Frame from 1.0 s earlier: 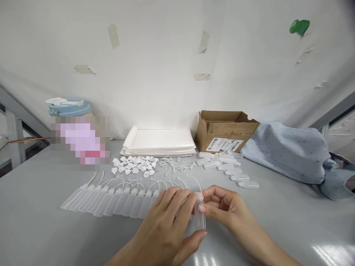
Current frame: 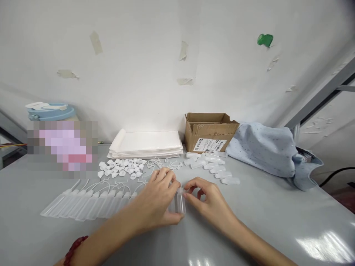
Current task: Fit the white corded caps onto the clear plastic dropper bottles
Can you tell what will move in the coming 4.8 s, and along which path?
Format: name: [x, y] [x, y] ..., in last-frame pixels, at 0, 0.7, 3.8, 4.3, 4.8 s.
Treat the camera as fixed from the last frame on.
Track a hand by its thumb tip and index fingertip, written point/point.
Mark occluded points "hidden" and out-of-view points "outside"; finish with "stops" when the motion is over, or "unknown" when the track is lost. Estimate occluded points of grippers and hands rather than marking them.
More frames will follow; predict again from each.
right hand: [185, 193]/[183, 191] [183, 199]/[180, 198] [193, 167]/[189, 167] [181, 163]/[177, 168] [183, 166]/[178, 165]

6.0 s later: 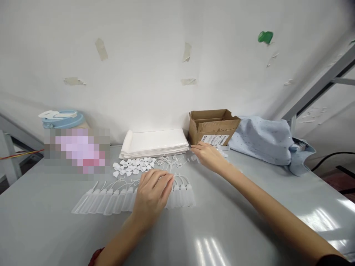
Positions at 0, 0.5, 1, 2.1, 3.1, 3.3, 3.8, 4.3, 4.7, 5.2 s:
clear dropper bottle with white corded cap: [191, 196] [191, 196] [191, 196] [191, 196] [191, 196] [191, 196] [191, 196] [201, 196] [198, 195] [191, 196]
clear plastic dropper bottle: hidden hidden [186, 181] [190, 196] [195, 203] [194, 200] [219, 161] [214, 167] [212, 168] [211, 172]
white corded cap: [173, 176] [173, 177] [175, 177] [187, 191] [189, 195] [190, 193] [217, 150] [211, 157] [211, 160] [209, 164]
left hand: [170, 179]/[174, 179] [170, 179]/[175, 180] [172, 181]/[175, 181] [185, 194]/[187, 193] [189, 199]/[198, 196] [189, 199]/[197, 193] [189, 199]/[197, 191] [210, 207]/[203, 184] [199, 202]/[201, 187] [190, 202]/[196, 183]
right hand: [199, 153]/[191, 154] [200, 150]/[191, 152] [192, 186]/[195, 188] [193, 204]/[190, 187] [197, 210]/[188, 188] [199, 207]/[189, 184] [219, 161]/[218, 153] [214, 168]/[213, 159] [213, 171]/[211, 163] [210, 172]/[208, 164]

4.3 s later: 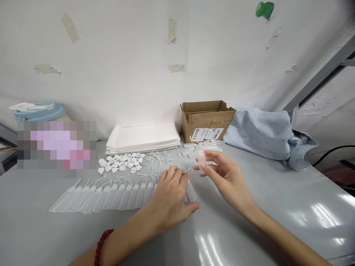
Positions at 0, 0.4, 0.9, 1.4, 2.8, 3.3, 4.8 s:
clear dropper bottle with white corded cap: [191, 193] [187, 192] [179, 193] stops
clear plastic dropper bottle: [202, 162] [201, 164] [199, 167] [194, 172] [186, 190] [186, 191] [198, 189]
white corded cap: [200, 151] [199, 155] [198, 159] [191, 164] [184, 180] [183, 181] [196, 179]
left hand: [198, 205]/[193, 180] [187, 200]/[190, 184] [177, 200]/[184, 179] [179, 201]/[184, 177] [184, 199]/[187, 182] [184, 200]/[186, 182] [151, 174]/[150, 164]
right hand: [202, 163]/[202, 154] [201, 166]/[200, 158] [198, 168]/[198, 159] [193, 171]/[191, 167] [189, 184]/[185, 190] [189, 184]/[184, 189] [200, 200]/[195, 176]

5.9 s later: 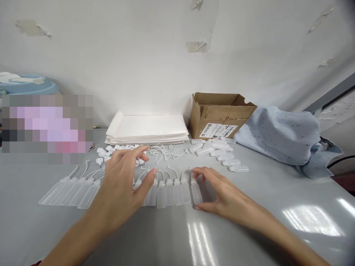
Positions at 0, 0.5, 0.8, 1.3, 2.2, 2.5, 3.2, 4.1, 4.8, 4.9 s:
clear plastic dropper bottle: hidden hidden hidden [205, 151] [204, 158] [206, 158] [197, 181] [194, 196] [193, 201] [195, 200]
white corded cap: hidden hidden hidden hidden hidden [143, 153] [184, 193] [186, 195] [186, 198] [188, 197]
left hand: [153, 168]/[150, 148] [152, 169]/[148, 146] [151, 169]/[153, 151] [148, 162]/[153, 162] [146, 156]/[150, 151] [144, 155]/[145, 153] [182, 191]/[188, 187] [185, 188]/[190, 192] [186, 189]/[186, 200] [186, 189]/[186, 198]
right hand: [200, 205]/[192, 175] [197, 204]/[189, 173] [198, 205]/[188, 172] [202, 178]/[198, 159] [213, 161]/[201, 157] [210, 162]/[203, 156] [202, 184]/[193, 174] [196, 203]/[185, 186] [196, 204]/[184, 195] [197, 204]/[187, 193]

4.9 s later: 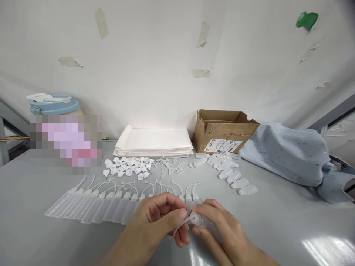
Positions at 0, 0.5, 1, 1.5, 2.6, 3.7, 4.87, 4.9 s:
clear plastic dropper bottle: [200, 220] [206, 226] [205, 228] [207, 234] [208, 226] [211, 205] [207, 209] [207, 209]
white corded cap: [193, 217] [199, 220] [197, 222] [200, 226] [204, 207] [207, 191] [203, 196] [203, 196]
left hand: [191, 208]/[191, 217] [193, 215]/[201, 219] [196, 225]/[196, 215] [199, 230]/[199, 222] [199, 244]/[201, 204] [211, 215]/[209, 195] [207, 221]/[205, 198] [207, 221]/[205, 198]
right hand: [202, 225]/[192, 212] [205, 232]/[198, 216] [202, 233]/[196, 218] [204, 236]/[198, 218] [200, 217]/[207, 213] [211, 193]/[210, 202] [210, 202]/[207, 210] [209, 202]/[208, 210]

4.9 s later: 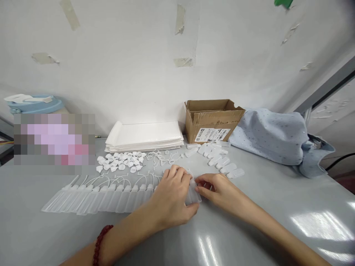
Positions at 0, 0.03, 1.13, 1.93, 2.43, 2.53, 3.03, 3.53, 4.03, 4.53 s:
clear plastic dropper bottle: [196, 193] [196, 193] [201, 191] [203, 190] [196, 192] [195, 192] [194, 192] [198, 191] stops
white corded cap: [192, 182] [192, 182] [198, 181] [200, 180] [193, 182] [193, 182] [192, 182] [192, 181] hidden hidden
left hand: [196, 203]/[195, 184] [196, 203]/[195, 184] [198, 202]/[193, 179] [187, 239]/[185, 230] [181, 224]/[183, 221] [181, 223]/[183, 221] [177, 217]/[182, 218] [173, 210]/[180, 213] [157, 170]/[159, 171] [166, 162]/[167, 169]
right hand: [198, 187]/[197, 194] [198, 187]/[197, 194] [201, 185]/[199, 181] [209, 204]/[198, 180] [203, 203]/[190, 179] [201, 203]/[190, 178] [199, 206]/[189, 180] [204, 199]/[196, 171] [230, 166]/[229, 165] [208, 164]/[201, 159]

